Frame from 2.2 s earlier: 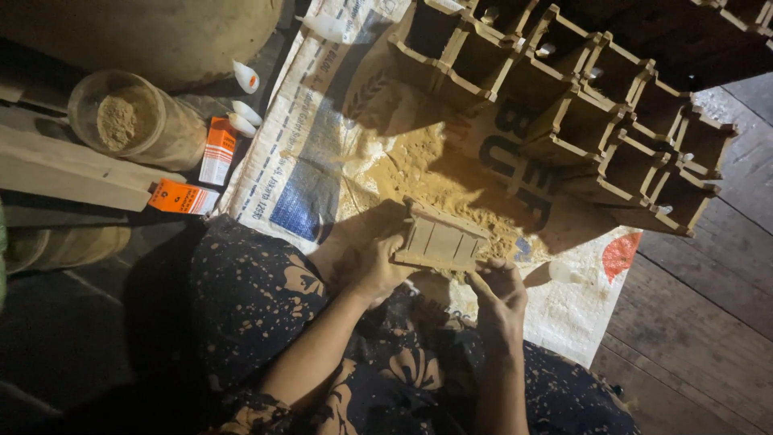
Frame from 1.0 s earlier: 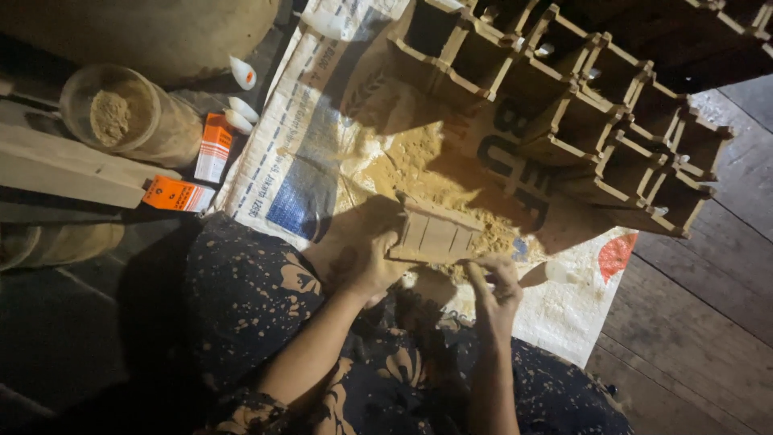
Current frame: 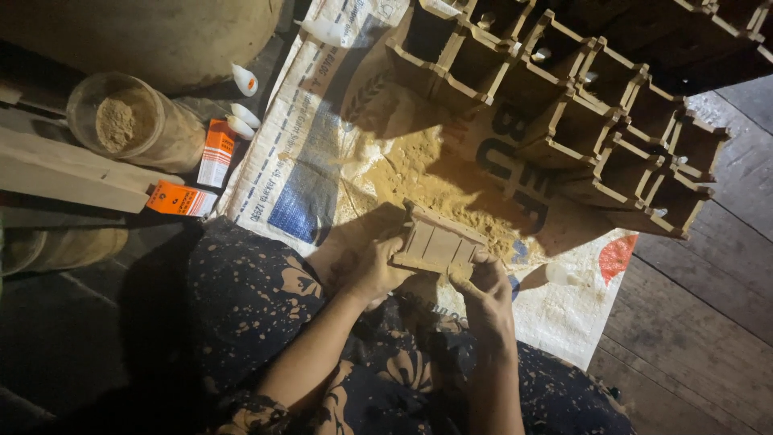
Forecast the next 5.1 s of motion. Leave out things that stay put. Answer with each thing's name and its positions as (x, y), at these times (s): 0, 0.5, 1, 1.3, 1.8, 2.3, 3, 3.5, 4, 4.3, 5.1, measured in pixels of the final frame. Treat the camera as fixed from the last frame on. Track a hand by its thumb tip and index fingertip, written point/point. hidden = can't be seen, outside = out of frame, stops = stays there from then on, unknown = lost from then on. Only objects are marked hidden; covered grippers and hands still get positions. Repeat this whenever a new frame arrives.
small white glue bottle: (564, 274) (564, 274) (564, 274) (564, 274) (564, 274) (564, 274) (564, 274) (564, 274) (564, 274) (564, 274) (580, 280)
right hand: (450, 273)/(472, 256) (455, 275)/(473, 261) (454, 274)/(472, 260) (446, 277)/(470, 256) (439, 285)/(441, 267) (426, 285)/(435, 270) (406, 289)/(412, 265) (490, 291)/(507, 280) (538, 283)/(561, 284) (428, 280)/(444, 258) (562, 279)/(594, 287)

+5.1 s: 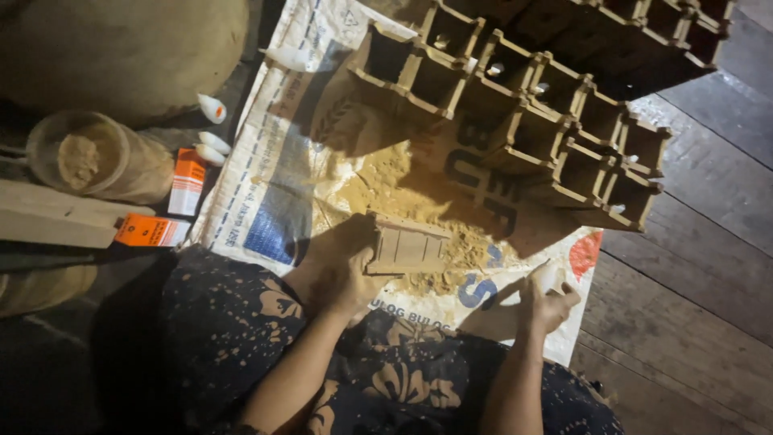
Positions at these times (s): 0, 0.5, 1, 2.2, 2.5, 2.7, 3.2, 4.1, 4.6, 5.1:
small white glue bottle: (550, 279) (461, 292) (387, 298) (381, 299) (381, 299) (381, 300) (380, 301) (389, 300) (396, 300) (403, 301)
left hand: (400, 271)/(380, 270) (399, 273)/(390, 254) (372, 258)/(383, 256) (374, 279)/(384, 271) (372, 279)/(379, 273) (376, 279)/(381, 271) (375, 280)/(381, 272) (373, 252)/(374, 265) (372, 261)/(375, 270) (388, 271)/(393, 259)
right hand: (534, 280)/(564, 284) (452, 303)/(464, 289) (395, 307)/(405, 291) (392, 306)/(395, 288) (392, 306)/(393, 289) (392, 304)/(393, 288) (389, 305)/(391, 287) (399, 301)/(402, 292) (403, 304)/(408, 292) (408, 303)/(415, 292)

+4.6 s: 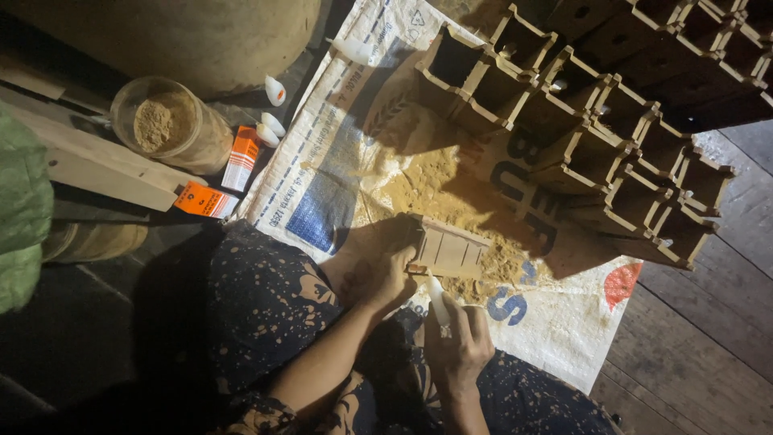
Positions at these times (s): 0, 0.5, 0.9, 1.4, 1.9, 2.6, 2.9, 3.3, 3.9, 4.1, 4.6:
small square wooden box with grooved sides: (448, 251) (445, 251) (445, 252) (445, 253) (444, 253) (442, 253) (441, 251) (442, 250) (430, 243) (422, 210) (427, 208)
small white glue bottle: (438, 302) (444, 303) (452, 304) (460, 305) (465, 306) (472, 305) (476, 307) (482, 305) (527, 300) (547, 305) (557, 306)
left hand: (405, 260)/(408, 270) (421, 273)/(428, 262) (426, 273)/(427, 265) (431, 277)/(424, 266) (423, 277)/(420, 269) (425, 276)/(418, 269) (421, 275)/(416, 270) (425, 277)/(422, 265) (417, 268)/(408, 261) (399, 234)/(406, 233) (440, 205)/(410, 192)
right hand: (438, 307)/(446, 295) (442, 307)/(452, 296) (448, 309)/(459, 298) (456, 308)/(466, 300) (460, 308)/(471, 301) (469, 307)/(480, 301) (471, 305)/(483, 300) (477, 306)/(489, 300) (508, 303)/(525, 295) (521, 305)/(537, 298) (535, 302)/(551, 303)

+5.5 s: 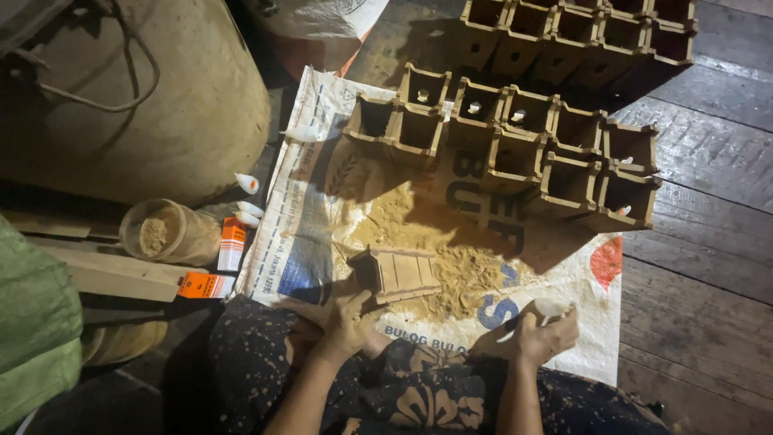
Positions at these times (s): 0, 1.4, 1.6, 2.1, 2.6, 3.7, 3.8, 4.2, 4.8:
small square wooden box with grooved sides: (399, 275) (355, 262) (378, 270) (396, 275) (403, 279) (406, 287) stops
left hand: (379, 314)/(366, 296) (358, 286)/(361, 280) (380, 290)/(386, 288) (391, 308)/(372, 236) (386, 310)/(387, 239) (400, 306)/(387, 241) (398, 309)/(386, 242) (404, 303)/(386, 245) (402, 303)/(382, 243)
right hand: (533, 320)/(572, 306) (435, 261)/(451, 243) (445, 266)/(454, 257) (450, 265)/(453, 263) (422, 270)/(427, 261) (452, 274)/(452, 274) (457, 270)/(458, 271) (450, 266)/(442, 259) (447, 280)/(430, 262)

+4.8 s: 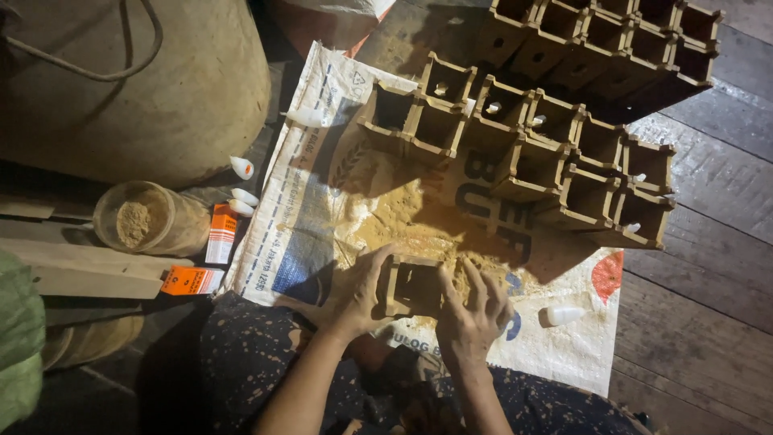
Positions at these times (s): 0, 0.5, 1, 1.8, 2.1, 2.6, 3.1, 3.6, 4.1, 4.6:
left hand: (410, 306)/(394, 244) (400, 308)/(390, 244) (403, 301)/(392, 247) (392, 308)/(396, 249) (394, 308)/(394, 247) (395, 309)/(395, 245) (407, 305)/(392, 246) (383, 307)/(417, 261) (387, 291)/(418, 260) (381, 297)/(414, 257)
right hand: (456, 284)/(443, 265) (456, 293)/(448, 269) (466, 283)/(450, 270) (453, 271)/(453, 272) (441, 265)/(437, 262) (450, 275)/(426, 260) (458, 277)/(453, 277) (463, 274)/(466, 277) (451, 273)/(444, 278) (463, 284)/(442, 267)

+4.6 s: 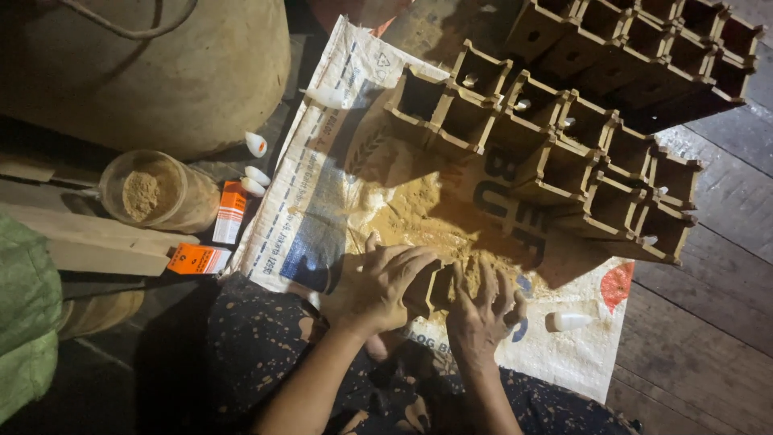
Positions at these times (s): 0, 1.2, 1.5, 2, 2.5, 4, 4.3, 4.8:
small square wooden box with grooved sides: (426, 288) (421, 307) (422, 306) (425, 300) (427, 295) (432, 299) (428, 290) (425, 289)
left hand: (394, 291)/(432, 254) (426, 305)/(437, 274) (415, 298)/(439, 274) (402, 302)/(428, 257) (417, 318)/(424, 251) (424, 322)/(425, 257) (426, 302)/(422, 249) (426, 309)/(423, 251)
right hand: (475, 283)/(457, 264) (454, 297)/(463, 283) (454, 289)/(465, 278) (453, 289)/(469, 267) (461, 299)/(464, 292) (481, 277)/(481, 272) (561, 311)/(571, 320) (554, 322)/(571, 330)

